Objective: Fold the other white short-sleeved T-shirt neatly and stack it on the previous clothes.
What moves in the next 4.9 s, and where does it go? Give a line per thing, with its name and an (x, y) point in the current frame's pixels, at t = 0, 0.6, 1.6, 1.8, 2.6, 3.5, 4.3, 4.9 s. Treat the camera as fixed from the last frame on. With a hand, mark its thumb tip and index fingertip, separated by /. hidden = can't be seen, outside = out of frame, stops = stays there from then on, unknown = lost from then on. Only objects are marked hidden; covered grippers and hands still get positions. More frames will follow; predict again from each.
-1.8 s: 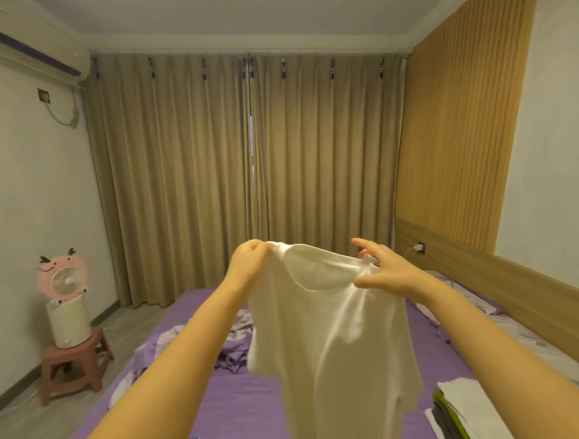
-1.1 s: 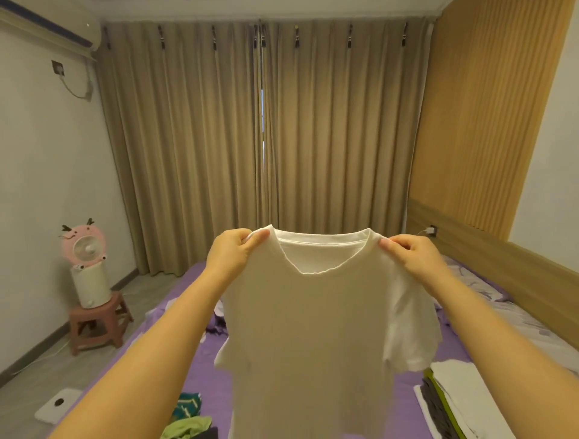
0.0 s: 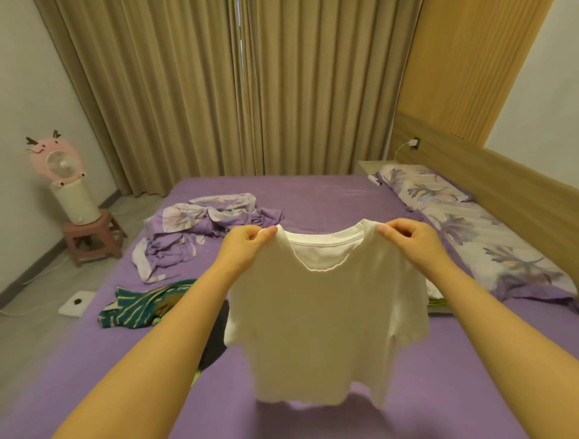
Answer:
white short-sleeved T-shirt: (321, 321) (316, 342) (311, 325) (309, 329) (312, 330) (314, 329) (305, 322) (310, 334)
left hand: (275, 225)/(253, 243) (279, 296)/(277, 302) (297, 288)/(298, 282) (327, 299)/(334, 288) (349, 308)/(337, 287) (262, 310)/(252, 305) (258, 310)/(259, 306) (268, 361)/(253, 347)
right hand: (379, 227)/(377, 234) (348, 295)/(345, 298) (334, 287)/(336, 285) (340, 300)/(343, 299) (347, 302)/(350, 304) (276, 317)/(280, 317) (261, 330)/(267, 323) (275, 376)/(278, 363)

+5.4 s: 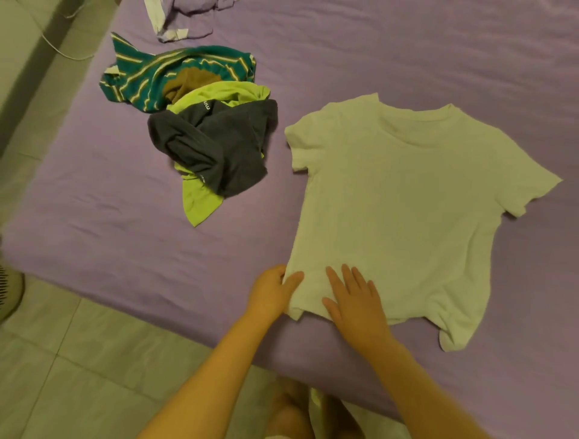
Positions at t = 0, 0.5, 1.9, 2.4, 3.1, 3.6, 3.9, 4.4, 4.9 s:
white short-sleeved T-shirt: (398, 213) (395, 219) (404, 232) (405, 232) (404, 229) (400, 223) (400, 219) (399, 224) (398, 229)
left hand: (301, 271)/(297, 280) (277, 293)/(275, 297) (434, 361)/(437, 323) (377, 367)/(385, 345) (353, 312)/(360, 313) (324, 337)/(341, 296) (314, 313)/(332, 287) (285, 295)/(288, 288) (271, 307)/(274, 314)
right hand: (325, 295)/(329, 265) (317, 320)/(321, 289) (502, 356)/(502, 332) (428, 370)/(428, 358) (386, 350)/(385, 330) (362, 349)/(357, 327) (363, 319)/(360, 319) (371, 306)/(366, 305) (354, 332)/(343, 328)

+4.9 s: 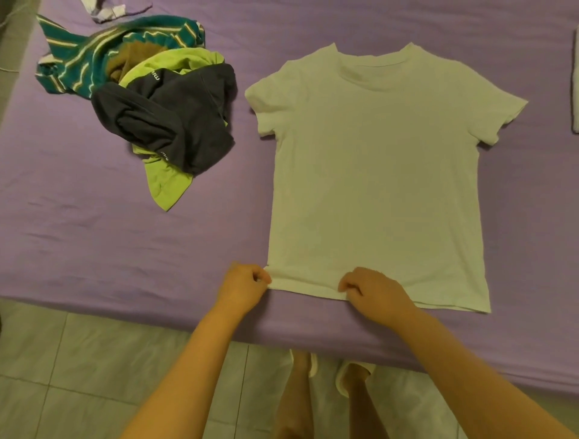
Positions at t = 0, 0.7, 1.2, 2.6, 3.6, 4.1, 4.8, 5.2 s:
white short-sleeved T-shirt: (377, 172) (376, 173) (374, 177) (380, 137) (374, 142) (365, 128) (373, 145) (377, 167)
left hand: (261, 277)/(265, 284) (344, 275)/(337, 231) (381, 252)/(384, 213) (446, 71)/(459, 84) (275, 92)/(262, 94) (274, 76)/(268, 82) (318, 113)/(318, 84) (334, 130)/(324, 103)
right hand: (349, 285)/(338, 285) (394, 276)/(398, 253) (406, 251)/(414, 222) (477, 71)/(464, 76) (293, 113)/(296, 86) (288, 106)/(302, 89) (340, 131)/(348, 136) (345, 162)/(349, 137)

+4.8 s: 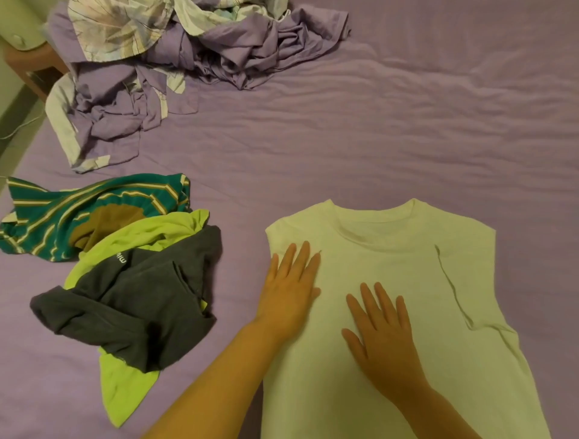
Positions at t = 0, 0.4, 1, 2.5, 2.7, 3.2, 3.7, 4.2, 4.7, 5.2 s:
white short-sleeved T-shirt: (389, 335) (402, 369) (405, 383) (426, 370) (412, 323) (408, 300) (395, 279) (398, 278) (392, 280) (430, 280)
left hand: (317, 284)/(315, 249) (337, 306)/(323, 269) outside (380, 336)/(376, 341) (358, 272)/(358, 260) (346, 237)/(339, 251) (339, 254)/(340, 248) (290, 210)/(284, 227) (293, 252)/(289, 260) (309, 208)/(348, 231)
right hand: (346, 318)/(354, 305) (354, 354)/(356, 312) outside (446, 336)/(445, 337) (444, 278)/(433, 264) (440, 244)/(437, 240) (384, 263)/(381, 235) (347, 280)/(354, 265) (305, 282)/(315, 253) (324, 260)/(325, 232)

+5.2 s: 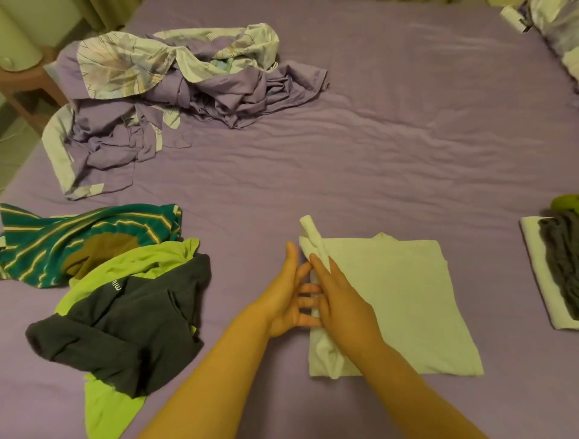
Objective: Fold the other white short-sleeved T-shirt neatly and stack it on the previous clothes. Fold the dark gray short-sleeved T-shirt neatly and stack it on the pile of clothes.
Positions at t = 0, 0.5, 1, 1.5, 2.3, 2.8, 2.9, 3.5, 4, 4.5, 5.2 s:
white short-sleeved T-shirt: (389, 306) (454, 312) (440, 309) (494, 315) outside outside outside outside stops
dark gray short-sleeved T-shirt: (127, 321) (127, 321) (127, 321) (127, 321) (127, 321) (127, 321) (127, 321) (127, 321) (127, 321) (127, 321) (164, 320)
left hand: (293, 243)/(326, 261) (414, 246)/(427, 255) (385, 305)/(366, 276) (426, 274)/(416, 273) outside outside outside outside (446, 339)/(417, 331) (247, 365)/(239, 358) (95, 331)/(97, 326)
right hand: (305, 288)/(306, 263) (441, 262)/(425, 245) (439, 301)/(452, 291) (473, 295)/(466, 284) outside outside outside outside (496, 328)/(476, 298) (316, 347)/(307, 315) (141, 325)/(149, 273)

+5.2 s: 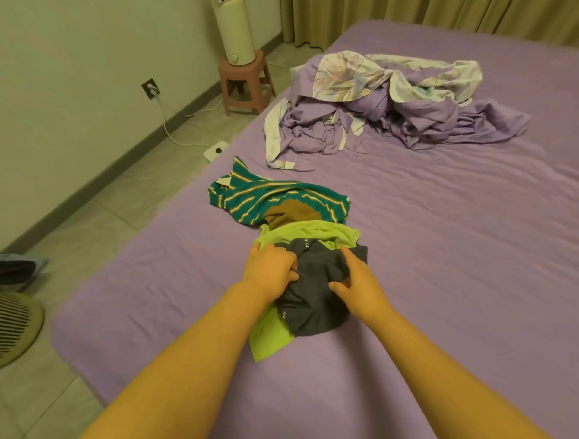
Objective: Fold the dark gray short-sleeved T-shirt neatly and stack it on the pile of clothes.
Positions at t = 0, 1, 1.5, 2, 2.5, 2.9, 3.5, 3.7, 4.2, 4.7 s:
dark gray short-sleeved T-shirt: (317, 285) outside hidden hidden hidden hidden hidden hidden hidden hidden

